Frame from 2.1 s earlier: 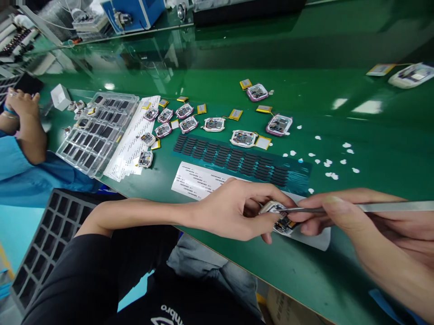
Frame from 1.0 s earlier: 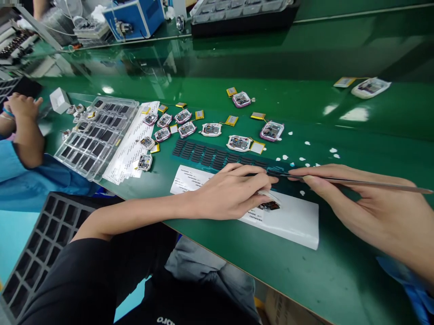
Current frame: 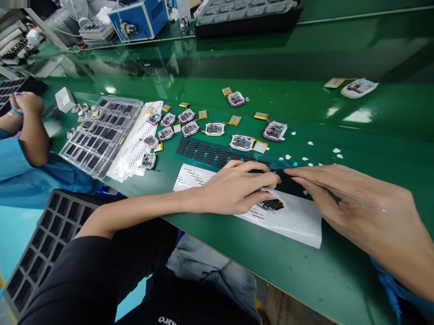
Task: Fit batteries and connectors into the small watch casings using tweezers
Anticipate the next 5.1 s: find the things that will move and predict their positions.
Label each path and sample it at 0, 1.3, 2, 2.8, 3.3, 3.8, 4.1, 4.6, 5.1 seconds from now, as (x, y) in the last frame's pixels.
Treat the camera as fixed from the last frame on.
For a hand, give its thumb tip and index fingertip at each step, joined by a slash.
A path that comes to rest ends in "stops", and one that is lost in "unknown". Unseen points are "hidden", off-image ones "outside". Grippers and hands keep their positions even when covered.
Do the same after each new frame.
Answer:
metal tweezers: (337, 191) hidden (319, 245) (319, 234) (332, 227) (346, 219) (373, 235) (376, 241) (386, 215)
white watch casing with battery: (271, 201) (262, 158) (256, 168) (263, 170) (262, 170) (230, 95) (210, 78) (207, 83) (207, 83)
purple watch casing with battery: (235, 99) (235, 99) (235, 99) (235, 99) (235, 99) (235, 99) (214, 96) (196, 93) (312, 195)
left hand: (275, 196)/(271, 195) (277, 167)/(252, 167) (286, 179)/(241, 173) (290, 188)/(258, 174) (286, 181)/(268, 162) (247, 119)/(235, 92) (218, 89)/(216, 83) (202, 95)/(199, 92) (305, 184)/(310, 176)

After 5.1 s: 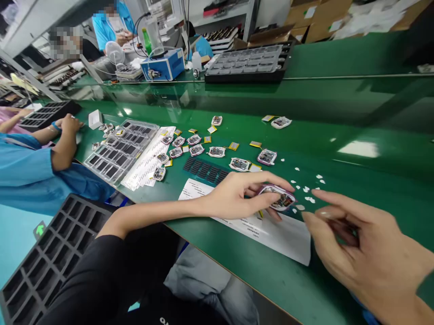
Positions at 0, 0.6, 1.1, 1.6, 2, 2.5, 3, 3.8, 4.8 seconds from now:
metal tweezers: (342, 224) (287, 231) (305, 236) (313, 243) (314, 245) (310, 246) (310, 244) (307, 237) (299, 250)
purple watch casing with battery: (277, 198) (259, 197) (261, 210) (261, 206) (258, 203) (257, 204) (256, 202) (256, 201) (259, 206)
left hand: (284, 197)/(289, 193) (268, 204)/(273, 197) (275, 217)/(279, 214) (279, 214)/(278, 209) (282, 213)/(276, 208) (288, 214)/(276, 209) (284, 216)/(275, 209) (275, 207)/(273, 204) (269, 211)/(267, 203)
right hand: (307, 203)/(307, 184) (290, 219)/(277, 196) (296, 231)/(279, 212) (291, 229)/(280, 212) (288, 227)/(276, 209) (289, 227)/(278, 203) (288, 227)/(278, 203) (310, 216)/(297, 189) (300, 247)/(284, 216)

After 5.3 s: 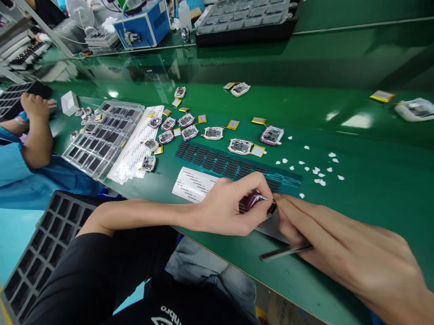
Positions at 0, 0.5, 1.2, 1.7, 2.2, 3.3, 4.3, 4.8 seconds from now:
metal tweezers: (295, 249) (313, 206) (369, 186) (326, 183) (322, 181) (341, 193) (345, 197) (343, 200)
purple watch casing with battery: (259, 202) (271, 214) (254, 181) (254, 181) (257, 183) (274, 202) (280, 208) (277, 211)
left hand: (270, 206)/(266, 202) (282, 220)/(275, 205) (279, 179)/(260, 180) (264, 177)/(258, 178) (266, 180)/(259, 180) (276, 217)/(295, 195) (279, 224)/(299, 196) (276, 222)/(302, 202)
right hand: (287, 220)/(272, 205) (280, 204)/(286, 220) (361, 173)/(320, 196) (301, 178)/(294, 197) (295, 177)/(286, 195) (330, 177)/(311, 197) (344, 187)/(307, 207) (334, 185)/(306, 203)

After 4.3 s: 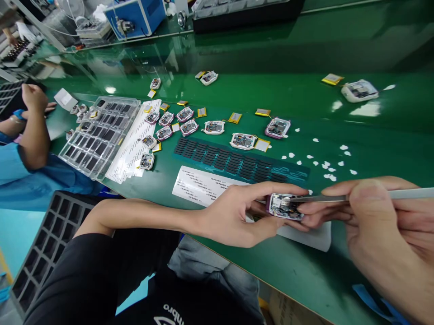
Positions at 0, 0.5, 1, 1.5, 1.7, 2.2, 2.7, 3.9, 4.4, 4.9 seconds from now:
metal tweezers: (363, 196) (360, 199) (360, 197) (364, 185) (366, 179) (364, 179) (359, 179) hidden hidden (319, 251)
purple watch casing with battery: (286, 207) (283, 209) (282, 215) (291, 189) (285, 186) (286, 203) (280, 202) hidden (264, 162) (252, 170)
left hand: (286, 225)/(307, 194) (283, 223)/(311, 200) (278, 213)/(304, 205) (281, 181)/(300, 172) (279, 177)/(284, 177) (273, 196)/(274, 194) (251, 189)/(271, 192) (273, 188)/(295, 196) (284, 165)/(253, 161) (287, 168)/(240, 167)
right hand: (362, 185)/(317, 206) (351, 183)/(316, 202) (328, 191)/(301, 210) unknown

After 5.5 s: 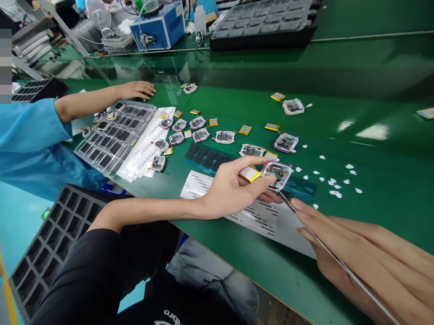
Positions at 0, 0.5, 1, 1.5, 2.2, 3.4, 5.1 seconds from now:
metal tweezers: (334, 255) (358, 253) (343, 244) (333, 238) (357, 258) hidden (319, 237)
purple watch casing with battery: (277, 175) (276, 169) (196, 98) stops
white watch casing with battery: (190, 88) (190, 88) (182, 87) (179, 87) (277, 116) (307, 169) (307, 169)
white watch casing with battery: (293, 107) (293, 107) (293, 107) (293, 107) (293, 107) (329, 195) (282, 216)
left hand: (297, 183)/(275, 164) (287, 175)/(270, 155) (207, 89)/(202, 85) (184, 89)/(177, 85) (267, 122)/(259, 123) (326, 177)/(307, 161) (298, 223)/(289, 213)
right hand: (318, 255)/(300, 220) (324, 243)/(325, 221) unknown

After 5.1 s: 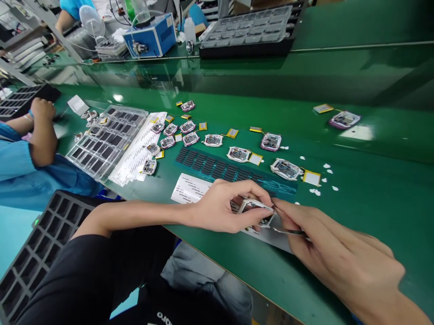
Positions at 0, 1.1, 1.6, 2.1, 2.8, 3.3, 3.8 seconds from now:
metal tweezers: (295, 232) (292, 231) (295, 222) (297, 214) (298, 207) (317, 203) (334, 199)
white watch casing with battery: (258, 213) (256, 203) (259, 209) (260, 218) (257, 211) (260, 199) (249, 192)
left hand: (276, 220)/(268, 210) (266, 209)/(259, 197) (269, 214)/(260, 204) (269, 216)/(261, 209) (278, 213)/(267, 207) (279, 204)/(264, 192) (261, 190)/(256, 190)
right hand: (288, 215)/(274, 196) (296, 228)/(280, 197) unknown

